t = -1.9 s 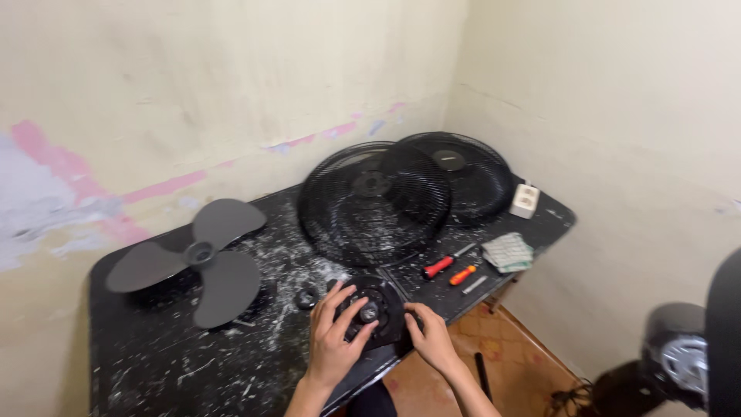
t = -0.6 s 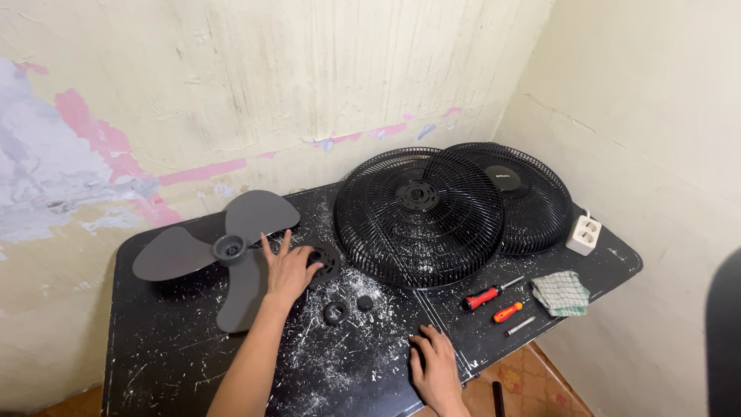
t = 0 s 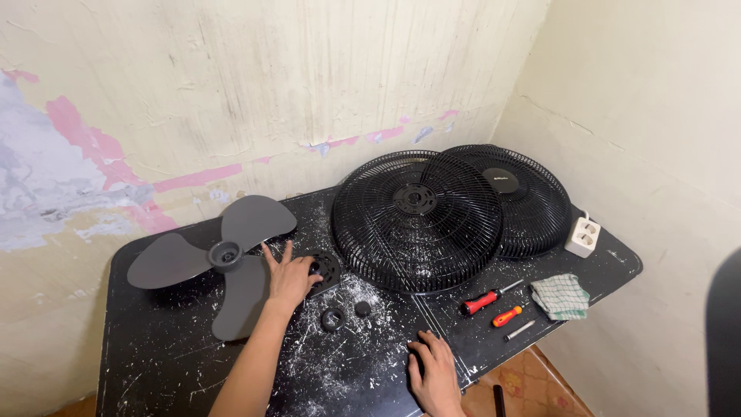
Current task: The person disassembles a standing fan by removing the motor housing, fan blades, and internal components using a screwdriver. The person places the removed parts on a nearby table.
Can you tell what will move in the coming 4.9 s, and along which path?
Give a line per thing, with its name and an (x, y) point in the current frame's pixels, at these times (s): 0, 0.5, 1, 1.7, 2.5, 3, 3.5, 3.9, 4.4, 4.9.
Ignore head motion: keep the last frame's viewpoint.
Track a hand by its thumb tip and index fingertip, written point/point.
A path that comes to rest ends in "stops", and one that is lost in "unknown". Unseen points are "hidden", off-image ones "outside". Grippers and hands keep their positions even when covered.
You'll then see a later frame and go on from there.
left hand: (321, 279)/(310, 261) (317, 280)/(311, 262) (330, 265)/(331, 249) (537, 325)/(540, 311) (687, 409)/(687, 389) outside outside outside outside outside
right hand: (413, 356)/(413, 343) (412, 357)/(413, 344) (430, 357)/(427, 348) outside outside outside outside outside outside outside

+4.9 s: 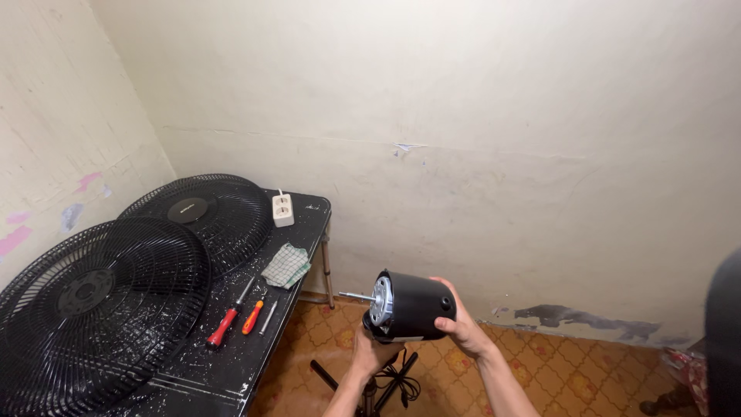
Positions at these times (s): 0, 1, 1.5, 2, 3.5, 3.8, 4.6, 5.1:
black cylindrical motor housing: (418, 307) (426, 305) (428, 307) (498, 296) (500, 312) (431, 319) (417, 283) (418, 302)
fan stand with silver motor: (381, 313) (381, 314) (386, 313) (390, 304) (373, 369) stops
left hand: (403, 340)/(398, 318) (392, 341)/(390, 270) (391, 330)/(396, 278) (376, 324)/(381, 273) (374, 327)/(334, 307) (410, 342)/(389, 258) (420, 326)/(379, 252) (423, 335)/(380, 275)
right hand: (435, 322)/(431, 279) (445, 314)/(445, 276) (447, 318)/(444, 281) (534, 304)/(515, 273) (526, 294)/(483, 285) (453, 285)/(425, 278) (441, 290)/(420, 274) (451, 301)/(424, 274)

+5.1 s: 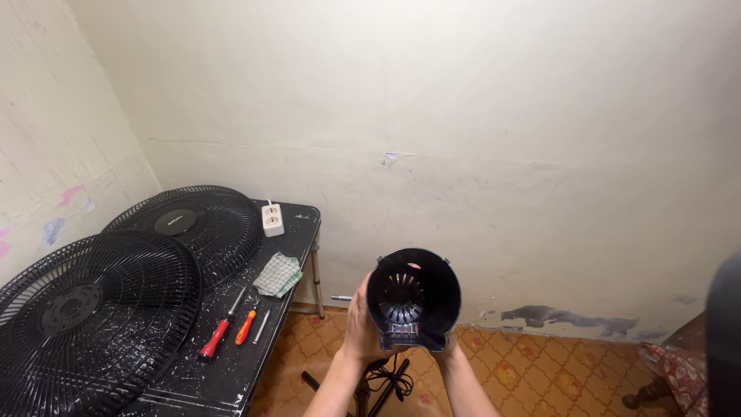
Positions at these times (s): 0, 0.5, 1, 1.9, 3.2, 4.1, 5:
black cylindrical motor housing: (413, 299) (392, 288) (381, 276) (393, 265) (331, 300) outside outside
left hand: (419, 331)/(376, 273) (412, 334)/(401, 301) (393, 320)/(392, 302) (398, 304)/(361, 254) (323, 363)/(257, 295) outside outside
right hand: (445, 298)/(418, 274) (452, 288)/(430, 254) (412, 281)/(423, 246) (429, 285)/(416, 270) (397, 303)/(370, 289) outside outside

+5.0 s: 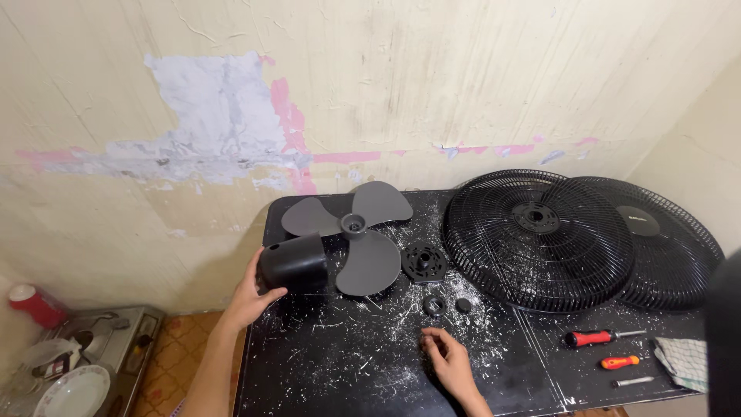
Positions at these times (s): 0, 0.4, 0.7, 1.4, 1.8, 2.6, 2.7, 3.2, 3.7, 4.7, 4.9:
left hand: (286, 291)/(261, 247) (288, 292)/(268, 247) (292, 295)/(257, 239) (310, 268)/(298, 239) (429, 266)/(430, 260) outside outside outside outside outside outside
right hand: (427, 340)/(424, 332) (429, 341)/(425, 333) (431, 339)/(427, 332) (449, 345)/(443, 337) (590, 411)/(590, 396) outside outside outside outside outside outside

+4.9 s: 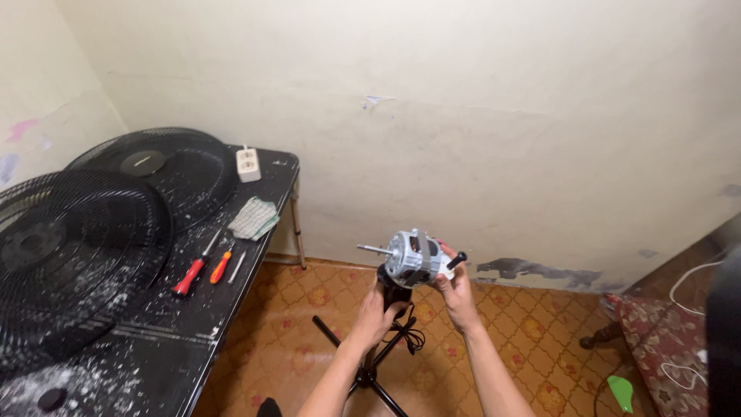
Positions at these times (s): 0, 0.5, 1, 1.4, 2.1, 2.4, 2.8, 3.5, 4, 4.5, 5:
fan stand with silver motor: (412, 261) (405, 254) (418, 254) (414, 233) (415, 226) (413, 232) (419, 229) (390, 209) (396, 234) (377, 248) (388, 249)
left hand: (401, 304)/(386, 272) (384, 311)/(362, 270) (405, 302)/(393, 270) (407, 284)/(385, 260) (407, 280)/(389, 250) (393, 277)/(396, 255) (424, 269)/(400, 238) (393, 249)/(375, 225) (389, 278)/(387, 245) (378, 286)/(373, 250) (387, 288)/(378, 252)
right hand: (439, 274)/(442, 247) (435, 262)/(435, 238) (445, 268)/(433, 254) (444, 234)/(427, 224) (432, 243)/(434, 229) (399, 277)/(421, 243) (424, 270)/(440, 250) (415, 255)/(440, 210) (391, 271)/(416, 201) (377, 284)/(391, 212) (371, 280)/(407, 220)

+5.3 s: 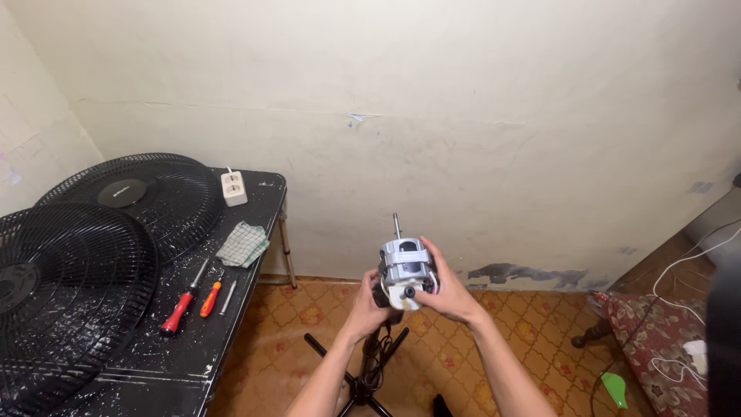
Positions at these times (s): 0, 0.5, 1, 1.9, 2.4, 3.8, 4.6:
fan stand with silver motor: (405, 273) (382, 271) (381, 274) (377, 249) (376, 252) (365, 255) (370, 257)
left hand: (400, 306)/(382, 270) (384, 306)/(369, 265) (385, 320)/(357, 236) (377, 261)/(358, 222) (368, 275)/(349, 242) (174, 363)/(170, 359) (208, 307)/(194, 305)
right hand: (411, 298)/(423, 239) (377, 312)/(406, 236) (379, 314)/(402, 240) (377, 273)/(393, 220) (378, 274)/(410, 225) (358, 265)/(368, 255) (356, 282)/(393, 262)

